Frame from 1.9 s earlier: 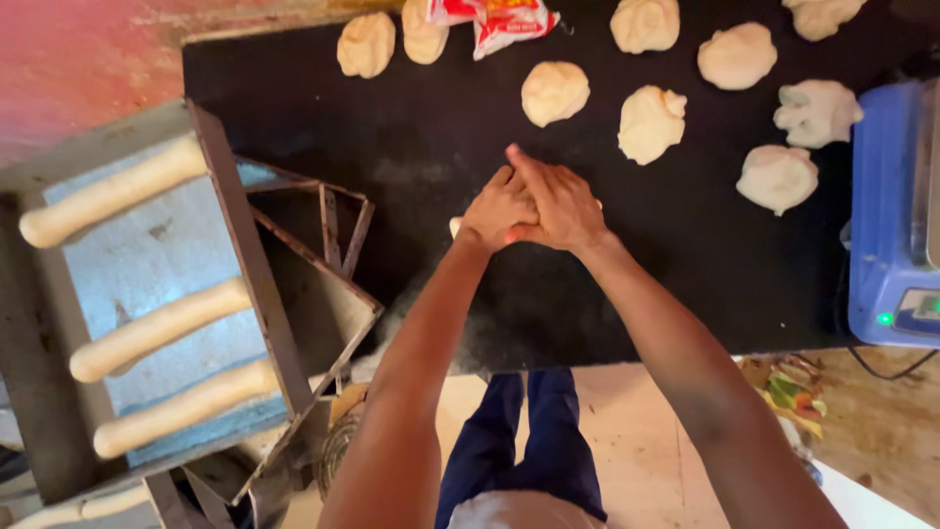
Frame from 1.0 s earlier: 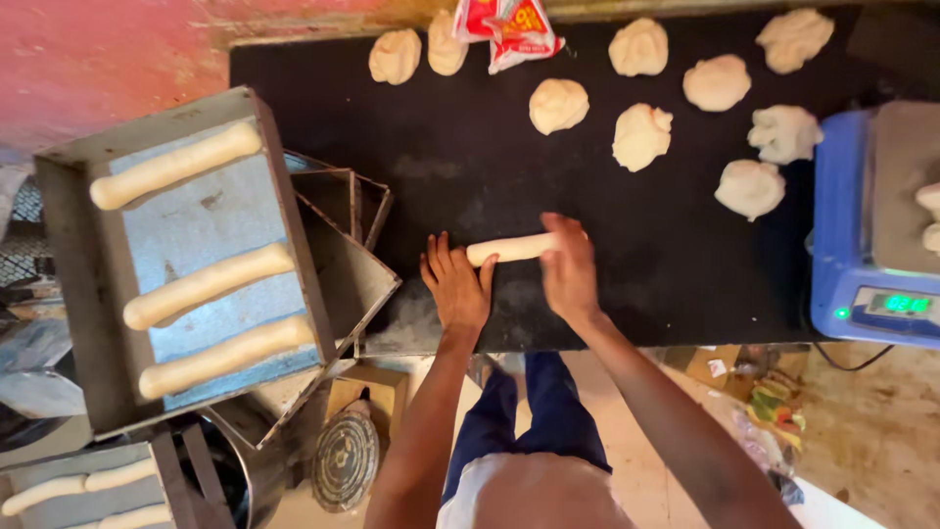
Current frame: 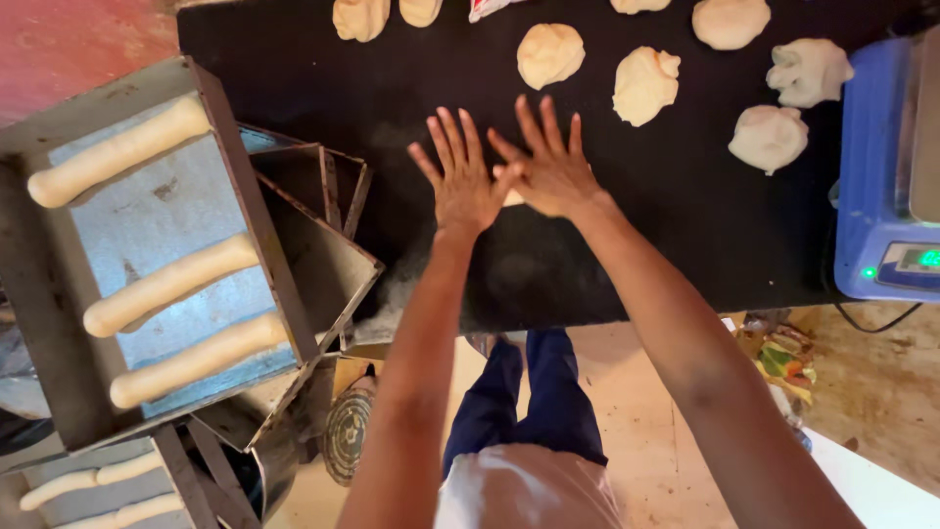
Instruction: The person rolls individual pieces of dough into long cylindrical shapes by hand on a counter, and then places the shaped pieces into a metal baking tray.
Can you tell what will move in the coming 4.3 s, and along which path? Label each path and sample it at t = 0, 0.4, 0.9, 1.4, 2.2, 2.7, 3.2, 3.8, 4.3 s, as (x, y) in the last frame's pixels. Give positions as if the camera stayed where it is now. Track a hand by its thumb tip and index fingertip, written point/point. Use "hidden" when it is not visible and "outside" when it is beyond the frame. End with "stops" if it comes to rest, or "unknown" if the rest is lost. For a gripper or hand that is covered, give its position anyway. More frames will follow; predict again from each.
hand-rolled dough log: (513, 195) (531, 256) (525, 251) (511, 180) (510, 233) (488, 184) (501, 221) (503, 218) (505, 242)
left hand: (526, 161)/(458, 107) (550, 320)/(507, 251) (550, 354)/(514, 261) (548, 214)/(486, 126) (561, 322)/(497, 235) (504, 183)/(443, 129) (539, 245)/(462, 194) (540, 253)/(476, 201) (488, 285)/(433, 245)
right hand: (501, 176)/(497, 134) (522, 286)/(516, 247) (523, 278)/(519, 236) (500, 158)/(489, 114) (519, 260)/(504, 219) (477, 173)/(451, 136) (496, 229)/(481, 189) (510, 238)/(492, 201) (551, 297)/(540, 251)

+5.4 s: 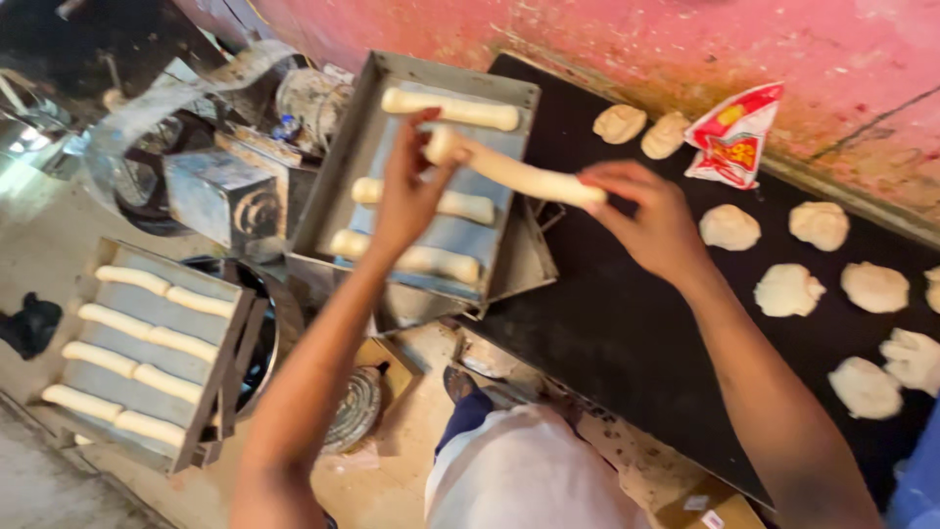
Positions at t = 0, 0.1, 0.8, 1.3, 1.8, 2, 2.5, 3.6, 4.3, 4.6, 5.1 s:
hand-rolled dough log: (514, 173) (458, 141) (449, 151) (449, 151) (443, 148) (434, 156) (353, 211) (138, 56) (439, 148) (508, 228) (739, 373)
thick dough log: (451, 109) (451, 109) (459, 103) (459, 98) (442, 90) (427, 104) (307, 161) outside (436, 80) (537, 166) (821, 341)
metal baking tray with dough logs: (423, 184) (423, 184) (423, 184) (423, 184) (421, 168) (414, 181) (370, 238) (125, 69) (423, 178) (497, 250) (729, 411)
empty metal baking tray: hidden hidden hidden hidden hidden hidden (468, 164) (442, 192) (416, 164) (403, 150) (403, 150)
left hand: (461, 158)/(439, 113) (411, 128)/(388, 82) (395, 114)/(418, 79) (390, 98)/(408, 62) (342, 183)/(349, 184) (331, 196)/(342, 205) (296, 339)/(309, 332) (72, 160)/(81, 153) (325, 214)/(336, 203) (428, 249)/(435, 233) (634, 358)/(635, 335)
right hand: (595, 209)/(588, 182) (530, 170)/(523, 148) (516, 127)/(500, 96) (522, 117)/(507, 100) (465, 204)/(501, 164) (480, 202)/(488, 180) (505, 217)/(489, 194) (508, 232)/(519, 208) (612, 316)/(603, 289) (642, 399)/(629, 349) outside

